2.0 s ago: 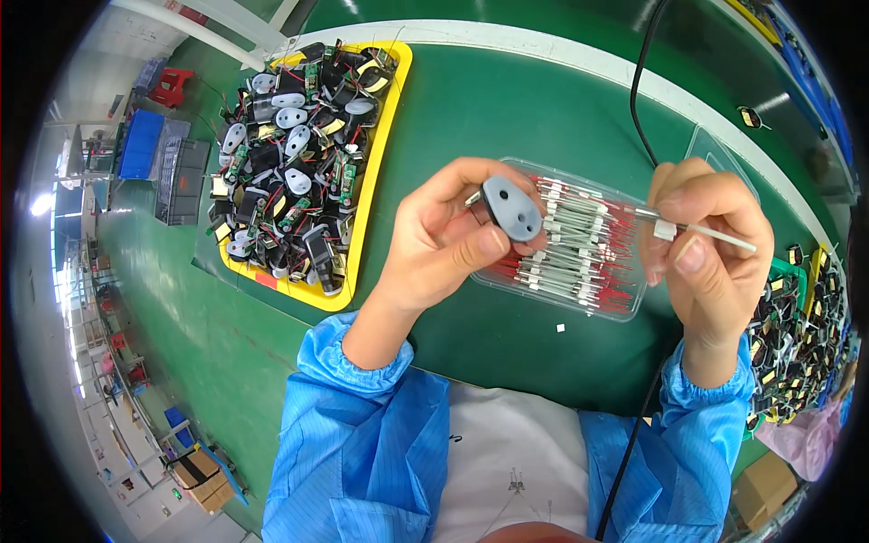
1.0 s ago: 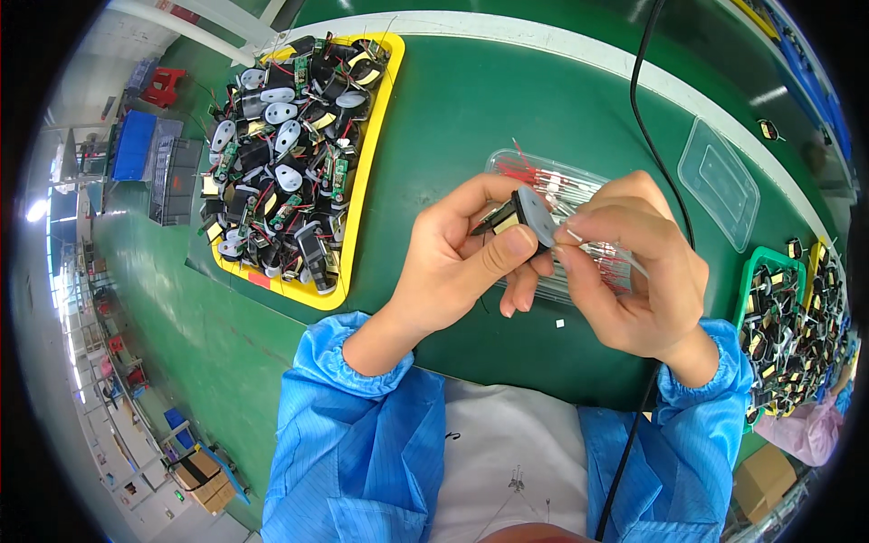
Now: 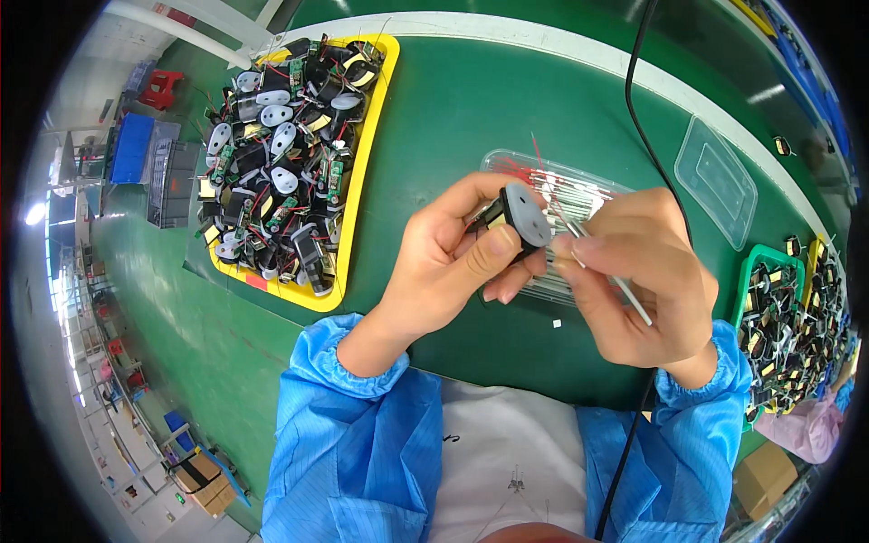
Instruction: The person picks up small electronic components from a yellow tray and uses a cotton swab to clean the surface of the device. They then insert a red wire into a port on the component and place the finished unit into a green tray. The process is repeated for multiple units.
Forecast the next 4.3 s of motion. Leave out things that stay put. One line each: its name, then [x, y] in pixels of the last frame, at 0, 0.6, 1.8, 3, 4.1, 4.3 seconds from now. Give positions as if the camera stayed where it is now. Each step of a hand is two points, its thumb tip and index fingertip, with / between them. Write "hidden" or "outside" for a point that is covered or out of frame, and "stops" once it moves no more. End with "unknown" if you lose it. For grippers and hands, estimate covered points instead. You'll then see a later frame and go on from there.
white rod component with red wires: [581, 238] [573, 236] [577, 242] [572, 237] [700, 170] [656, 155]
left hand: [513, 234]/[534, 205] [512, 228]/[540, 202] [515, 225]/[534, 199] [529, 245]/[522, 203] [502, 217]/[533, 198] [518, 241]/[529, 195]
right hand: [568, 249]/[591, 237] [556, 258]/[574, 240] [566, 277]/[573, 251] [576, 249]/[580, 229] [704, 197]/[699, 146] [634, 213]/[651, 155]

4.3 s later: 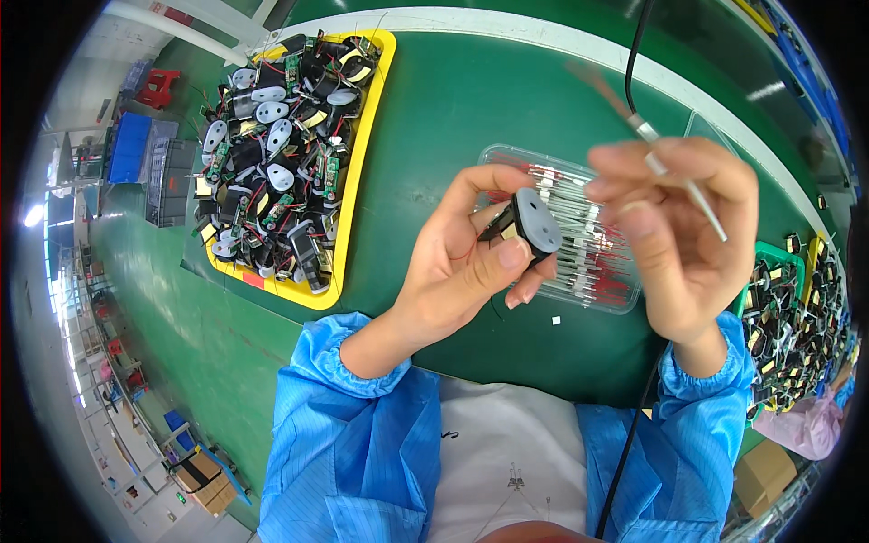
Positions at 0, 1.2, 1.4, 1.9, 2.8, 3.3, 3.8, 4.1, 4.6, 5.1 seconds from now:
black electronic module with gray oval cap: [530, 224] [506, 221] [512, 224] [522, 227] [527, 224] [517, 251] [484, 250] [478, 253] [489, 255] [484, 250]
white rod component with red wires: [656, 149] [576, 219] [581, 228] [594, 198] [577, 162] [652, 140] [680, 241] [645, 261] [626, 307] [601, 311]
left hand: [515, 237]/[526, 190] [526, 264]/[477, 201] [531, 263]/[483, 200] [536, 265]/[477, 204] [526, 255]/[502, 200] [541, 294]/[504, 200] [526, 295]/[459, 212] [531, 293]/[451, 216] [543, 292]/[472, 217] [538, 291]/[465, 210]
right hand: [634, 209]/[651, 149] [557, 240]/[574, 230] [557, 245]/[575, 237] [567, 233]/[587, 205] [544, 246]/[575, 158] [645, 201]/[650, 113] [702, 276]/[677, 204] [658, 295]/[644, 231] [621, 331]/[642, 283] [592, 321]/[617, 294]

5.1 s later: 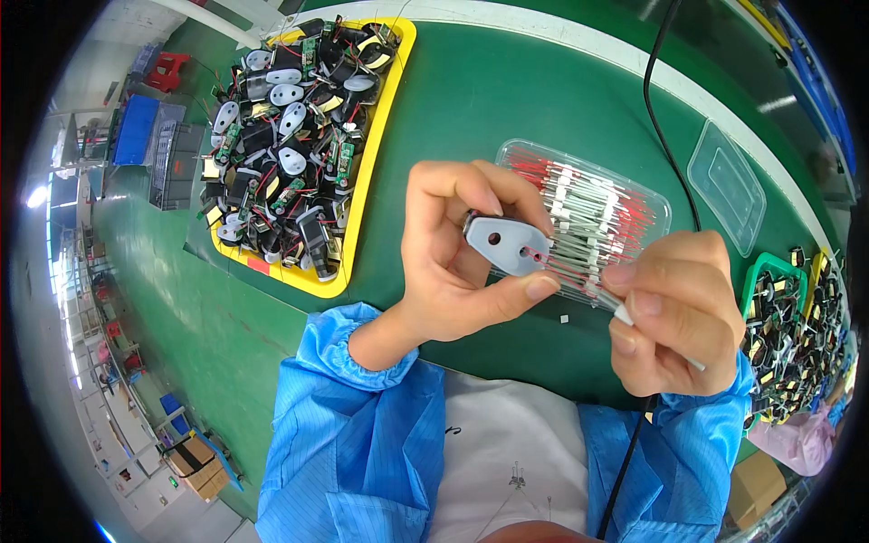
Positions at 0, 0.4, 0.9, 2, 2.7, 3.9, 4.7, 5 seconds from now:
black electronic module with gray oval cap: [505, 244] [503, 243] [504, 243] [504, 243] [498, 240] [490, 234] [494, 228] [497, 231]
white rod component with red wires: [622, 311] [623, 309] [611, 301] [621, 281] [616, 287] [593, 292] [586, 288] [602, 274]
left hand: [556, 289]/[489, 202] [554, 275]/[481, 205] [557, 268]/[489, 212] [556, 269]/[486, 212] [555, 271]/[476, 207] [545, 279]/[470, 200] [550, 265]/[478, 198] [552, 269]/[481, 201]
right hand: [611, 321]/[640, 296] [611, 321]/[646, 296] [605, 314]/[640, 289] [618, 299]/[643, 267] [612, 299]/[644, 271] [588, 295]/[622, 283] [586, 294]/[617, 281] [602, 283]/[630, 257]

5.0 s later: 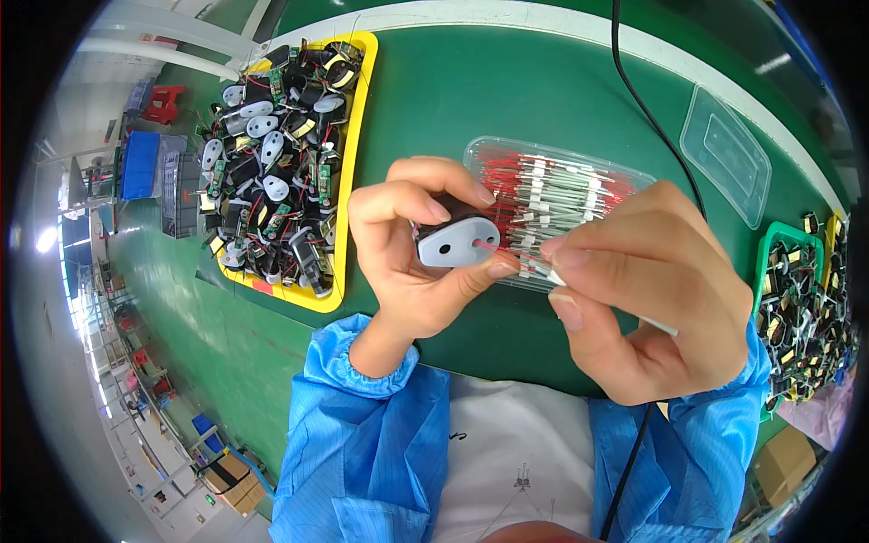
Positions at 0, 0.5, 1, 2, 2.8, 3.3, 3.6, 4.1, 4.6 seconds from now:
black electronic module with gray oval cap: [456, 239] [456, 222] [474, 272] [468, 225] [475, 237] [470, 227] [470, 224] [473, 228] hidden
white rod component with red wires: [557, 277] [603, 249] [557, 222] [602, 247] [601, 236] [574, 261] [566, 263] [562, 267] [570, 256]
left hand: [523, 270]/[432, 211] [467, 276]/[442, 194] [516, 281]/[520, 281] [516, 273]/[486, 192] [524, 274]/[493, 207] [522, 264]/[484, 195] stops
right hand: [566, 285]/[581, 259] [605, 265]/[616, 220] [572, 218]/[543, 185] [602, 269]/[615, 219] [590, 253]/[611, 215] [560, 273]/[595, 247] [555, 271]/[591, 247] [549, 276]/[584, 250] [554, 271]/[591, 240]

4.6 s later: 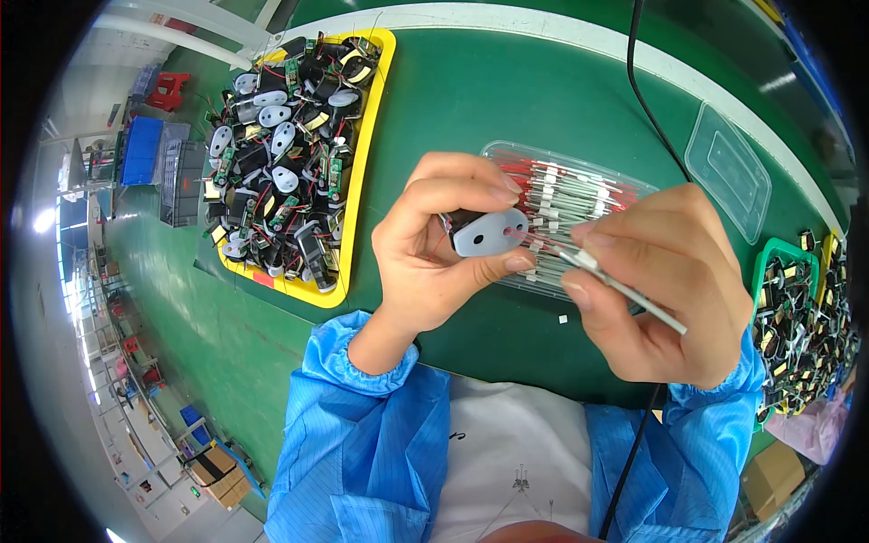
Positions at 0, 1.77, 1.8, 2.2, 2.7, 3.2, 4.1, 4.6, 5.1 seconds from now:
black electronic module with gray oval cap: hidden [500, 247] [499, 247] [496, 234] [500, 250] [499, 229] [499, 233] [500, 206] [505, 211]
white rod component with red wires: [584, 261] [545, 252] [545, 253] [539, 235] [538, 238] [540, 226] [536, 231] [525, 187] [539, 196]
right hand: [567, 275]/[606, 246] [553, 262]/[554, 234] [553, 261]/[556, 234] [541, 240]/[552, 222] [539, 249]/[548, 231] [546, 242]/[553, 219] [550, 237]/[555, 221] [553, 217]/[561, 200] [549, 226]/[560, 213]

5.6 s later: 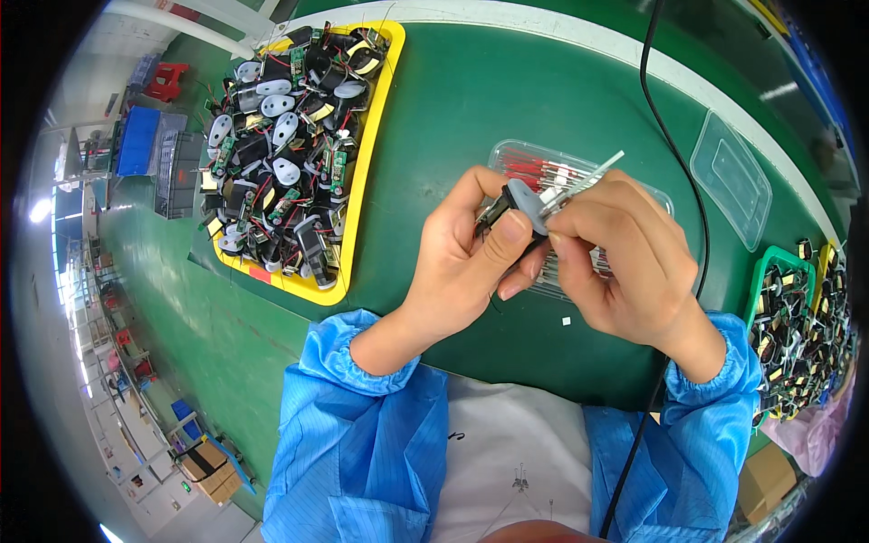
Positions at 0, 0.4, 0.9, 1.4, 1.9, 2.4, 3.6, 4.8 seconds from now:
left hand: [517, 208]/[522, 213] [509, 207]/[533, 213] [503, 200]/[537, 202] [509, 214]/[527, 211] [512, 208]/[520, 209] [504, 209]/[533, 207] [524, 217]/[516, 213] [506, 201]/[531, 208]

